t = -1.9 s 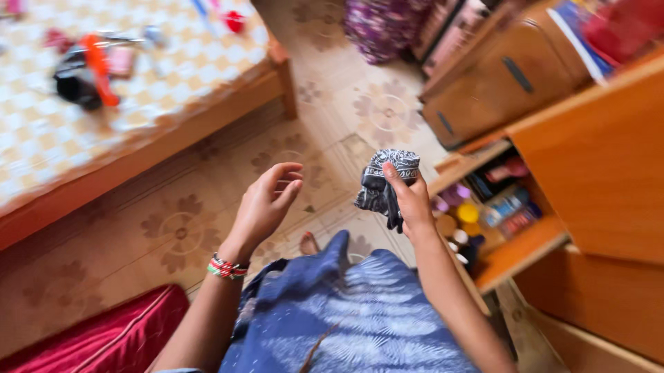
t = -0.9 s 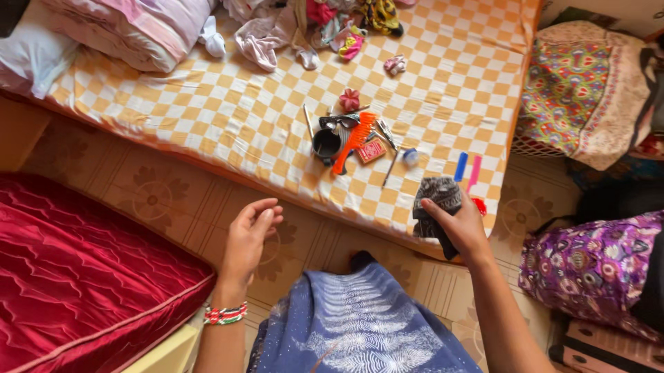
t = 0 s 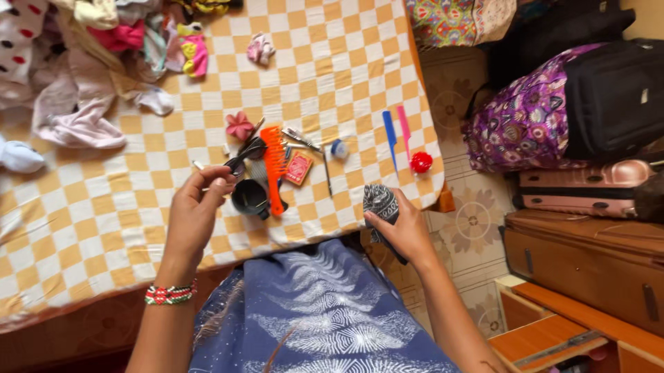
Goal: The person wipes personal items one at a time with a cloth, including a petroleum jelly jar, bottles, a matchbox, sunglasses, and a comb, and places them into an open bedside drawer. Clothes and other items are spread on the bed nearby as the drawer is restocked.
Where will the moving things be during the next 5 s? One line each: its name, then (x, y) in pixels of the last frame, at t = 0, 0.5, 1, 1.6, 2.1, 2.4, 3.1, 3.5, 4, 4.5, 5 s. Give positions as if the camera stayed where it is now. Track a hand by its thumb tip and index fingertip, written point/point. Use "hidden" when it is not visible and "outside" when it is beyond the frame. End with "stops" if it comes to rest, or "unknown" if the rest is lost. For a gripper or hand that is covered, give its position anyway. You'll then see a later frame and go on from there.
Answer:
black and white bandana cloth: (382, 212) (420, 164) (328, 155) (354, 171) (353, 277) (423, 354) outside outside outside outside outside
small petroleum jelly jar with blue lid: (338, 150) (338, 150) (326, 147) (332, 170) (327, 290) outside outside outside outside outside outside
left hand: (223, 180)/(228, 172) (256, 192)/(253, 184) (253, 245)/(247, 239) (331, 194)/(315, 148) (332, 291)/(325, 258) (390, 356)/(390, 329) outside outside outside outside outside
right hand: (367, 215)/(382, 190) (406, 167)/(418, 150) (329, 164)/(313, 140) (343, 154)/(329, 152) (342, 287)/(341, 242) (427, 366)/(418, 316) outside outside outside outside outside

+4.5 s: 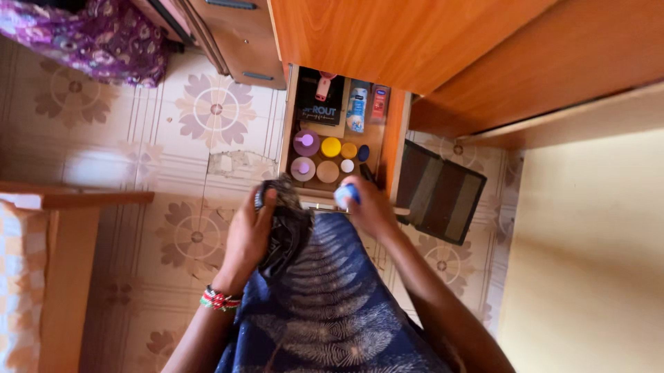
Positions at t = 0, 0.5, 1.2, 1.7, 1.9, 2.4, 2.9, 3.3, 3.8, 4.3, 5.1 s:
black and white bandana cloth: (283, 226) (291, 206) (288, 200) (283, 193) (256, 219) (67, 371) outside outside outside outside outside
small petroleum jelly jar with blue lid: (348, 195) (382, 154) (377, 163) (371, 158) stops
left hand: (272, 192)/(266, 185) (280, 209)/(260, 192) (280, 205)/(263, 193) (280, 207)/(254, 189) (256, 235)/(222, 209) (95, 362)/(81, 348) outside outside outside outside outside
right hand: (344, 193)/(343, 178) (376, 156)/(378, 141) (373, 163)/(378, 151) (315, 147)/(294, 163) (257, 203)/(250, 200) outside/(27, 350) outside outside outside outside outside

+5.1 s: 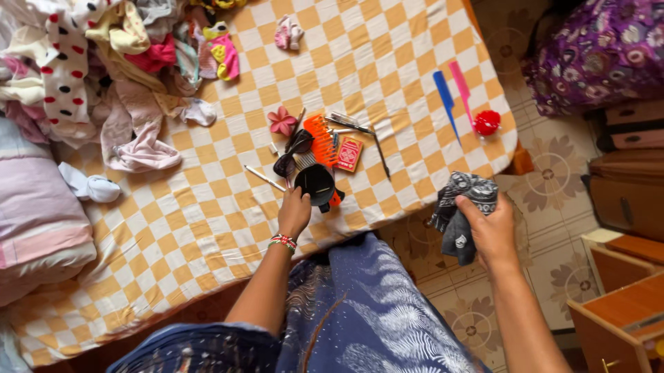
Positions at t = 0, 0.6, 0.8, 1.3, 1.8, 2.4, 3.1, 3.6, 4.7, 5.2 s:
black and white bandana cloth: (463, 210) (537, 315) outside outside outside outside outside outside outside outside
black plastic cup: (314, 184) (510, 226) (586, 296) outside outside outside outside outside (659, 365) (659, 370)
left hand: (310, 189)/(301, 181) (488, 234)/(471, 213) (556, 297)/(534, 269) outside outside outside outside (648, 351)/(638, 342) (621, 342)/(620, 335) (629, 341)/(629, 338)
right hand: (460, 198)/(467, 188) (529, 292)/(532, 283) (560, 353)/(562, 349) outside outside outside outside outside outside outside

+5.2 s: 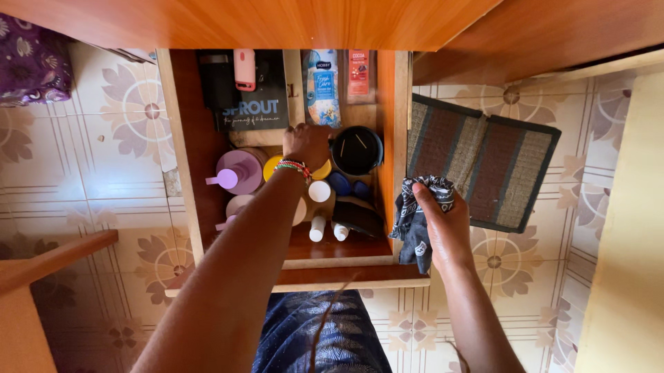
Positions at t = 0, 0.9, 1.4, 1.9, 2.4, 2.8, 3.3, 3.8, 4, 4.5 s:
black and white bandana cloth: (419, 218) (416, 195) (260, 266) outside outside outside outside outside outside outside
left hand: (331, 143)/(334, 135) (219, 227)/(223, 211) outside outside outside outside outside outside outside outside
right hand: (419, 187)/(419, 191) (451, 161)/(428, 154) (254, 236)/(251, 226) outside outside outside outside outside outside outside

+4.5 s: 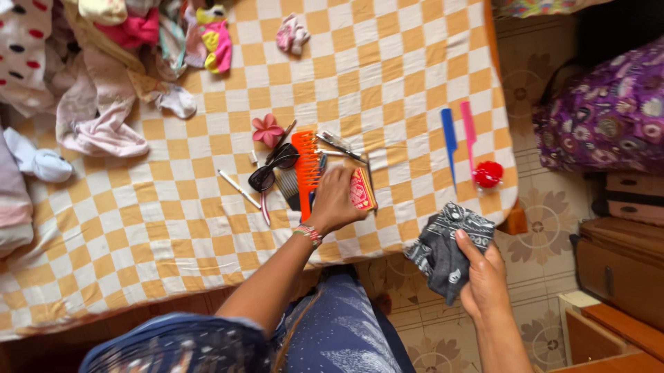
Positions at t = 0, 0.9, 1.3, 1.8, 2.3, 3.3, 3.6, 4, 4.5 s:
black and white bandana cloth: (450, 249) outside outside outside outside outside outside outside outside
red and yellow playing card box: (360, 190) outside outside outside outside outside outside outside outside
left hand: (363, 212)/(352, 171) outside/(547, 349) outside outside outside outside outside outside outside
right hand: (461, 232)/(458, 222) outside outside outside outside outside outside outside outside

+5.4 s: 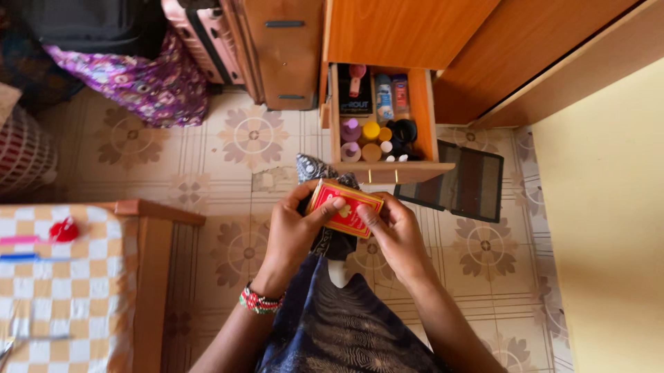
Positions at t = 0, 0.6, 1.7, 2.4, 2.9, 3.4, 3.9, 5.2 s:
black and white bandana cloth: (327, 202) (288, 128) (319, 147) (311, 183) (311, 226) (281, 371) outside outside
red and yellow playing card box: (344, 208) (462, 103) (363, 107) (352, 107) (352, 107) (352, 107) hidden hidden
left hand: (338, 201)/(335, 186) (278, 119)/(266, 111) (309, 145)/(307, 143) (301, 182)/(299, 180) (299, 236)/(291, 228) outside outside outside
right hand: (362, 207)/(356, 205) (475, 134)/(468, 142) (365, 116)/(367, 117) (365, 115)/(369, 108) (320, 186)/(310, 196) (286, 360)/(262, 357) outside outside

